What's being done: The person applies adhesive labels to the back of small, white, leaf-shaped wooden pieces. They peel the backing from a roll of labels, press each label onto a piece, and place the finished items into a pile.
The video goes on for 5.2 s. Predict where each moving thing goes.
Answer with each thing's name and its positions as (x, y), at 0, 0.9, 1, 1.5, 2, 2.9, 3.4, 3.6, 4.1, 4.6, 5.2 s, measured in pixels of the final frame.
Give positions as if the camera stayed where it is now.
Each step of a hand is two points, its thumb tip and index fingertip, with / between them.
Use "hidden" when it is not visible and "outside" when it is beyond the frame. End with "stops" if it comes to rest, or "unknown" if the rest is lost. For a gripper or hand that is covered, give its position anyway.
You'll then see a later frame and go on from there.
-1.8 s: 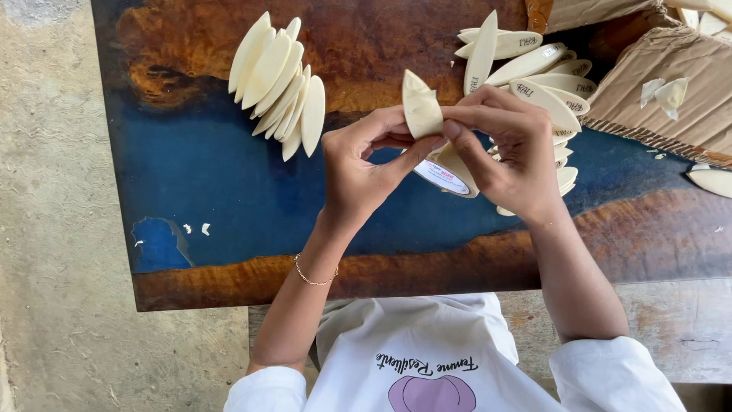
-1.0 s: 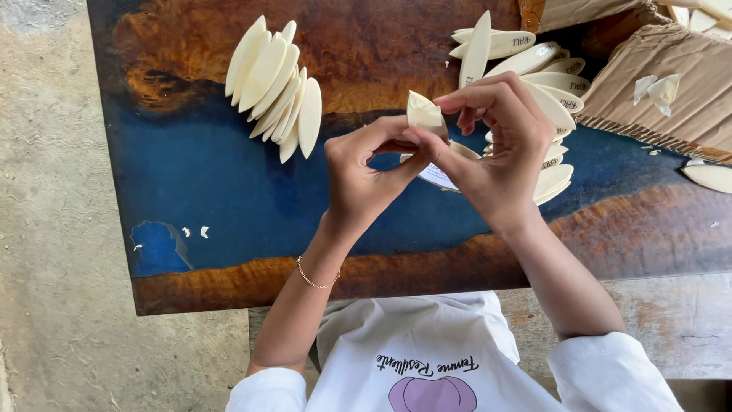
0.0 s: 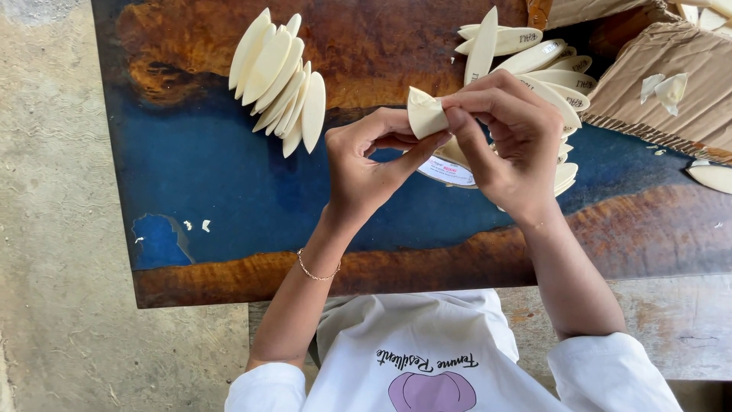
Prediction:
white leaf-shaped wooden piece: (426, 113) (421, 122) (421, 121) (421, 118) (397, 90) (394, 108) (378, 98) (377, 98) (377, 98) (369, 90) (372, 106)
roll of cream adhesive tape: (448, 162) (448, 163) (445, 165) (446, 164) (426, 149) (449, 147) (443, 129) (439, 126) (447, 115) stops
left hand: (444, 140)/(431, 123) (437, 140)/(425, 136) (441, 141)/(426, 135) (443, 143)/(426, 130) (410, 109)/(404, 94) (425, 126)/(423, 103) (421, 117)/(413, 97) (418, 115)/(411, 97) (416, 123)/(408, 95) (413, 117)/(399, 91) (416, 118)/(405, 103)
right hand: (450, 109)/(439, 108) (416, 119)/(428, 114) (427, 108)/(429, 115) (440, 99)/(421, 95) (427, 143)/(422, 119) (430, 118)/(434, 116) (431, 114)/(425, 116) (430, 114)/(422, 116) (425, 115)/(425, 112) (428, 117)/(428, 118) (419, 120)/(424, 111)

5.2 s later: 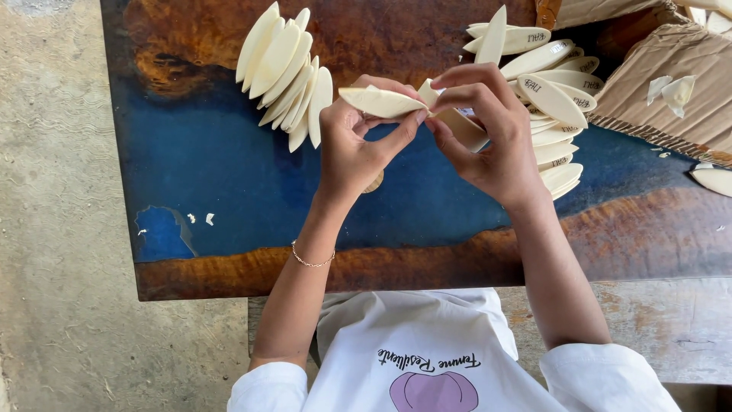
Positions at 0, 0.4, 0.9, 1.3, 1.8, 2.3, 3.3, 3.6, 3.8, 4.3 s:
white leaf-shaped wooden piece: (382, 102) (358, 106) (370, 105) (383, 105) (393, 108) (394, 109) (414, 118) (429, 140) (418, 144) (410, 142)
roll of cream adhesive tape: (454, 116) (459, 111) (453, 117) (435, 133) stops
left hand: (426, 114)/(415, 99) (408, 107)/(385, 95) (414, 106)/(391, 90) (424, 119)/(409, 85) (435, 127)/(422, 100) (434, 128)/(423, 104) (424, 131)/(424, 108) (400, 102)/(434, 122) (430, 126)/(431, 115) (434, 126)/(432, 111)
right hand: (429, 117)/(434, 108) (438, 107)/(446, 107) (426, 114)/(440, 66) (434, 119)/(432, 96) (442, 108)/(450, 132) (450, 106)/(448, 133) (455, 111)/(463, 96) (455, 108)/(451, 93) (444, 119)/(440, 102) (437, 118)/(440, 110)

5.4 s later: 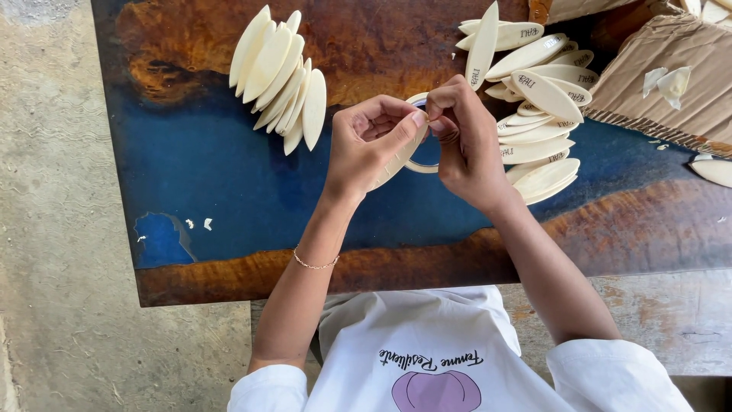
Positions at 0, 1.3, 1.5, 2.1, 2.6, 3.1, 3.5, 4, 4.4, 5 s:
white leaf-shaped wooden piece: (397, 151) (401, 147) (401, 147) (396, 135) (392, 132) (387, 122) (367, 104) (430, 87) (454, 107) (415, 112)
left hand: (420, 116)/(423, 114) (454, 175)/(455, 175) (423, 130)/(427, 131) (409, 117)/(420, 110) (407, 113)/(420, 90) (395, 99)/(415, 87) (359, 74)/(356, 52) (402, 107)/(396, 54) (428, 127)/(421, 105) (423, 109)/(413, 98)
right hand: (440, 108)/(431, 122) (473, 76)/(476, 82) (476, 69)/(484, 75) (462, 84)/(455, 94) (444, 97)/(456, 98) (433, 92)/(432, 75) (387, 156)/(384, 113) (426, 108)/(428, 104) (422, 111)/(435, 101) (424, 107)/(427, 108)

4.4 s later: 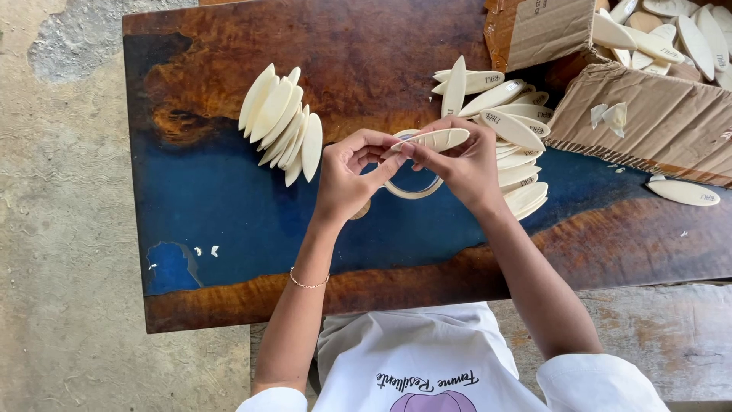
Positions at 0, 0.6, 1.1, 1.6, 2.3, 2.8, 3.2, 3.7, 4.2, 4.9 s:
white leaf-shaped wooden piece: (431, 142) (398, 147) (392, 153) (391, 154) (393, 167) (394, 172) (391, 173) (379, 167) (371, 145) (356, 135)
left hand: (410, 158)/(403, 141) (404, 143)/(396, 135) (390, 140)/(391, 137) (384, 140)/(385, 121) (399, 146)/(400, 132) (398, 146)/(400, 140) (399, 143)/(401, 136) (385, 133)/(389, 125) (364, 120)/(363, 108) (340, 113)/(336, 101)
right hand: (405, 145)/(415, 137) (406, 143)/(409, 143) (401, 154)/(404, 149) (400, 155)/(403, 150) (402, 148)/(404, 142) (410, 140)/(406, 144) (411, 145)/(406, 153) (401, 155)/(398, 164) (406, 199)/(415, 181) (404, 249)/(391, 244)

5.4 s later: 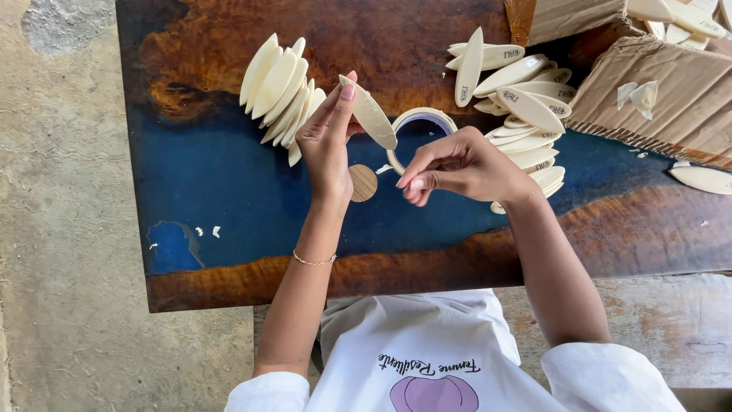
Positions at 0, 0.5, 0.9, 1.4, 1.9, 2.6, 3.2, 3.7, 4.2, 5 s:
white leaf-shaped wooden piece: (368, 112) (363, 105) (372, 100) (372, 127) (373, 134) (373, 134) (370, 134) (377, 102) (392, 104) (393, 103)
roll of cream adhesive tape: (423, 143) (421, 147) (432, 145) (441, 127) (438, 114) (440, 105) (461, 102) (459, 103) (452, 127) (419, 167)
left hand: (350, 87)/(346, 73) (335, 91)/(335, 84) (343, 93)/(331, 71) (400, 122)/(396, 94) (400, 115)/(398, 117) (393, 119)/(389, 125) (365, 124)/(335, 118) (374, 111)/(362, 106) (392, 107)/(388, 96) (386, 113)/(381, 96)
right hand: (406, 191)/(402, 189) (406, 187)/(408, 159) (421, 151)/(414, 145) (426, 128)/(424, 119) (420, 128)/(423, 93) (410, 119)/(408, 93) (444, 98)/(449, 101) (444, 98)/(444, 95) (421, 127)/(429, 124) (415, 154)/(414, 151)

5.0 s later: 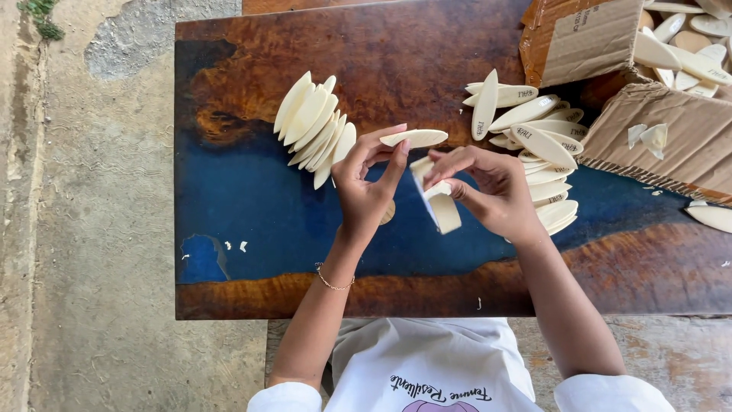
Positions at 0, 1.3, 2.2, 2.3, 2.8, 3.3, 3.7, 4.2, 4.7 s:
white leaf-shaped wooden piece: (414, 138) (425, 145) (434, 149) (436, 148) (441, 153) stops
roll of cream adhesive tape: (436, 196) (453, 202) (465, 207) (463, 206) (470, 200) stops
left hand: (407, 146)/(403, 131) (416, 150)/(423, 134) (422, 156)/(428, 140) (426, 158)/(434, 142) (430, 159)/(444, 145) (430, 160)/(446, 146) (432, 162)/(447, 148) stops
right hand: (433, 184)/(432, 181) (443, 164)/(442, 163) (436, 163)/(439, 159) (435, 161)/(440, 159) (442, 156)/(443, 160) (440, 158)/(444, 160) stops

